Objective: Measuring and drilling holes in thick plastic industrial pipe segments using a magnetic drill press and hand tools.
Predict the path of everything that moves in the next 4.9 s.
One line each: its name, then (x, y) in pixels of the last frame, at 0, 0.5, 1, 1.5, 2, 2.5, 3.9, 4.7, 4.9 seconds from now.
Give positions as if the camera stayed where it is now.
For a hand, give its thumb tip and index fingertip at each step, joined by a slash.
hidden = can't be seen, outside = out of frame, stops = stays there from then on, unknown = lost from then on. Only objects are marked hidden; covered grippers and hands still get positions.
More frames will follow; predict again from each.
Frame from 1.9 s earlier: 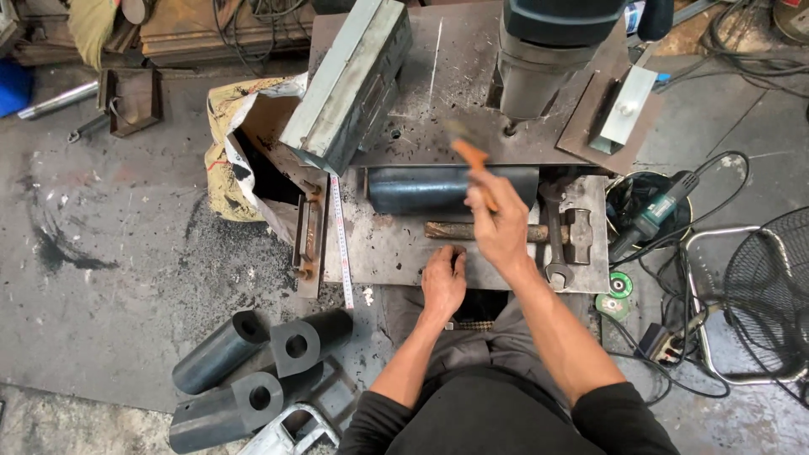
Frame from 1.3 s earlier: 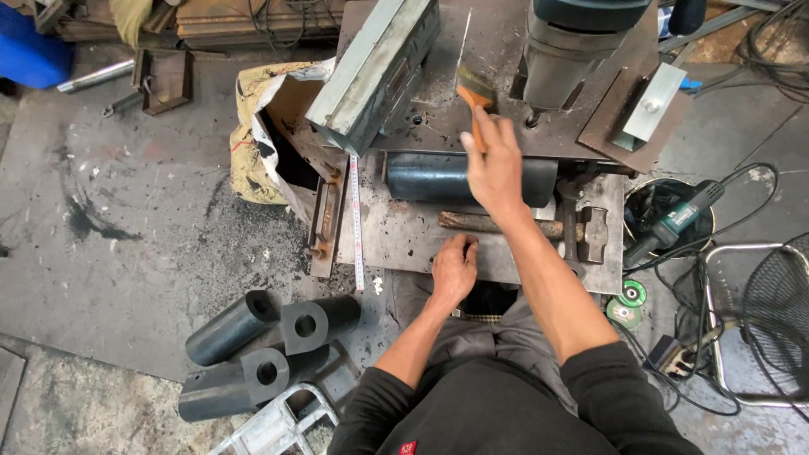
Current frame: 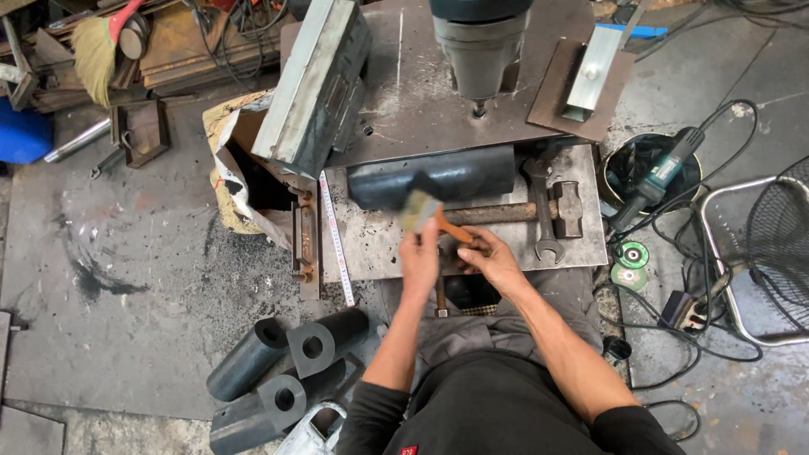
orange-handled paintbrush: (434, 217) (479, 217) (452, 219) (461, 221) (462, 229) (471, 240) (472, 224) (476, 225) (478, 220)
left hand: (431, 222)/(434, 219) (484, 236)/(470, 232) (485, 237)/(463, 229) (489, 239)/(473, 233) (478, 240)/(463, 238) (479, 242)/(467, 238) (473, 242)/(457, 238) stops
right hand: (463, 249)/(463, 231) (478, 245)/(471, 235) (480, 243)/(472, 241) (479, 250)/(471, 245) stops

